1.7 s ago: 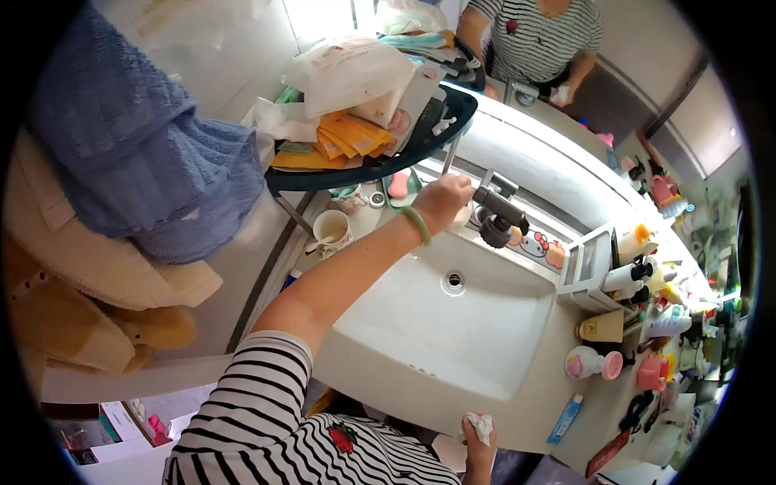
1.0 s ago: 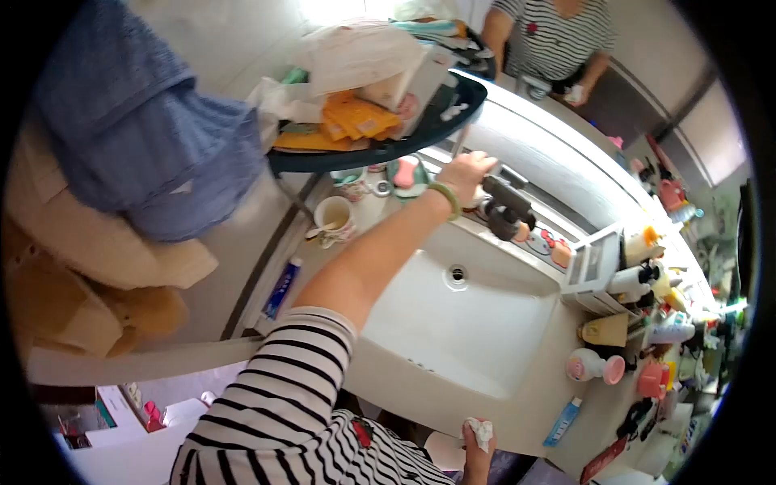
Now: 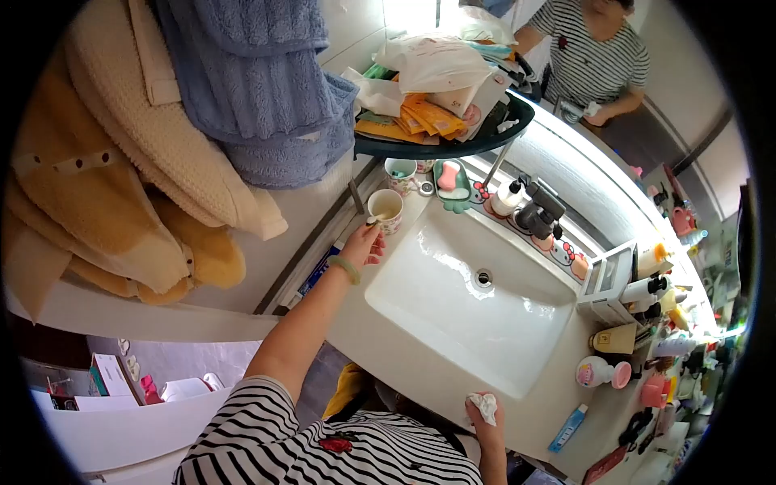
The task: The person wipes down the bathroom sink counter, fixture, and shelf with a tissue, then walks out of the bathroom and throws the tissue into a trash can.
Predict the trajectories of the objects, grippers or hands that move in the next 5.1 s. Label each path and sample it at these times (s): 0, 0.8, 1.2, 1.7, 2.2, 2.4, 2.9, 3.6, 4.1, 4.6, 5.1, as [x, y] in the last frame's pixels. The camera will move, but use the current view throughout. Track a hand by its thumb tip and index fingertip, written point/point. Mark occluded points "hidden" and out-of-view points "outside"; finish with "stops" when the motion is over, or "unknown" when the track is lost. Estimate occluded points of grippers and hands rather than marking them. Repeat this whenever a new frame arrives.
white tissue: [485, 406] [469, 389] [467, 382] [451, 390] [431, 370] [433, 372] [423, 374] [424, 368] [455, 371] [434, 360] [409, 326]
floral cup with a cream toothbrush: [386, 210] [328, 312] [324, 316] stops
left hand: [368, 208]/[371, 218] [305, 311]/[311, 326] [299, 315]/[305, 315] [420, 358]/[429, 358] [418, 338]/[421, 339] [421, 339]/[427, 340] [417, 329]/[431, 332] [420, 321]/[436, 326] [392, 311]/[392, 303] [414, 349]/[415, 337] [406, 316]/[409, 291]
right hand: [456, 385]/[461, 382] [442, 369]/[448, 365] [440, 367]/[445, 354] [444, 400]/[441, 339] [468, 367]/[470, 341] [452, 358]/[456, 330] [454, 348]/[446, 342] [473, 356]/[482, 335] [466, 352]/[460, 352] [444, 355]/[448, 339] [400, 313]/[405, 291]

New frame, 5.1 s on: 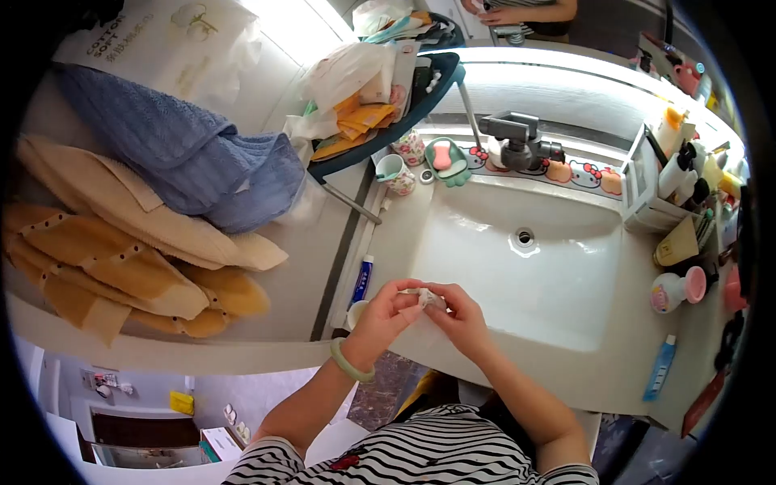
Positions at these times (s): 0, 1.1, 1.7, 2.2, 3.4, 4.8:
white tissue: [426, 299] hidden [343, 199] [344, 198] [327, 185] [347, 200]
left hand: [409, 289]/[410, 266] [316, 174]/[317, 144] [318, 176]/[320, 145] stops
right hand: [417, 290]/[416, 268] [312, 173]/[313, 154] [342, 191]/[344, 180] [345, 190]/[345, 175] [327, 178]/[328, 160] [350, 195]/[350, 178]

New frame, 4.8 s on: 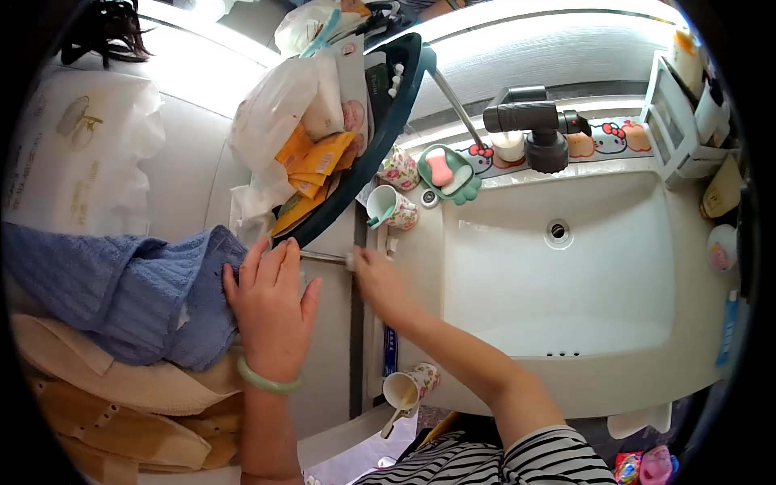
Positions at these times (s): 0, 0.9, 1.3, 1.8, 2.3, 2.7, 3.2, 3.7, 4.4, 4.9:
white tissue: [352, 261] [352, 266] hidden hidden hidden hidden [357, 262] [376, 272] hidden hidden
right hand: [354, 255]/[347, 234] [344, 251]/[340, 236] [305, 253]/[299, 232] [302, 244]/[294, 231] [300, 250]/[292, 228] [303, 253]/[297, 231] [351, 250]/[348, 238] [370, 254]/[367, 242] [370, 249]/[369, 245] [373, 252]/[373, 246]

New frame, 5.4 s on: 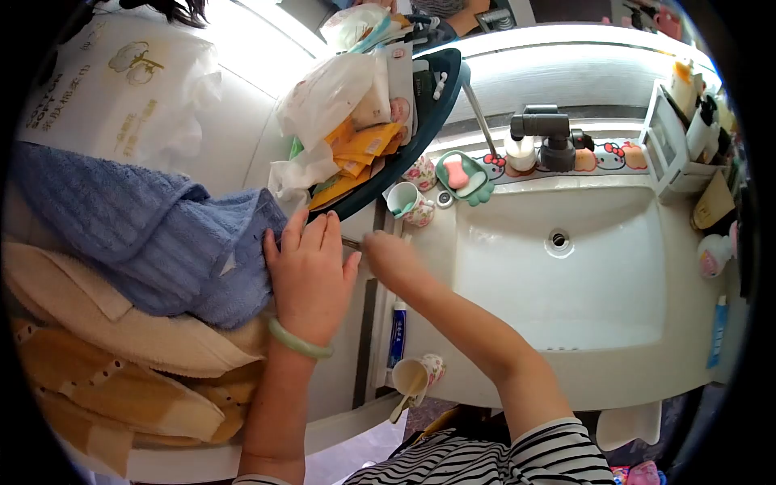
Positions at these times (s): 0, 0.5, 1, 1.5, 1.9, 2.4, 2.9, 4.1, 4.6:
white tissue: hidden [369, 260] [374, 259] [380, 256] [385, 258] [390, 260] [395, 263] hidden hidden
right hand: [359, 236]/[357, 231] [362, 237]/[360, 226] [363, 238]/[359, 224] [372, 240]/[367, 222] [325, 227]/[321, 206] [328, 229]/[325, 213] [386, 244]/[384, 229] [392, 247]/[392, 243] [398, 241]/[396, 238]

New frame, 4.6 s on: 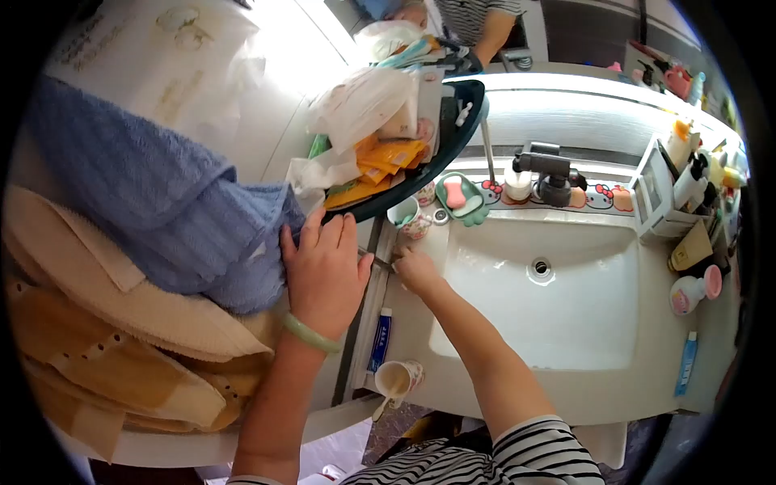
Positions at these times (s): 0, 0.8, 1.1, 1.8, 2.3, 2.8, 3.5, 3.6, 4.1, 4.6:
white tissue: hidden [545, 373] [585, 371] outside outside [253, 445] [224, 398] [220, 388] [204, 354] [186, 283]
left hand: [353, 240]/[339, 199] [349, 239]/[350, 197] [386, 305]/[395, 265] [344, 482]/[347, 459] [255, 484]/[254, 478] [247, 441]/[240, 430] [219, 393]/[225, 388] [215, 385]/[221, 379] [201, 352]/[206, 344] [190, 356]/[196, 353]
right hand: [390, 250]/[388, 248] [551, 347]/[530, 331] [585, 344]/[565, 334] [383, 459]/[362, 457] [264, 462]/[264, 465] [241, 435]/[242, 435] [219, 391]/[211, 386] [216, 384]/[208, 376] [197, 352]/[196, 346] [187, 283]/[181, 279]

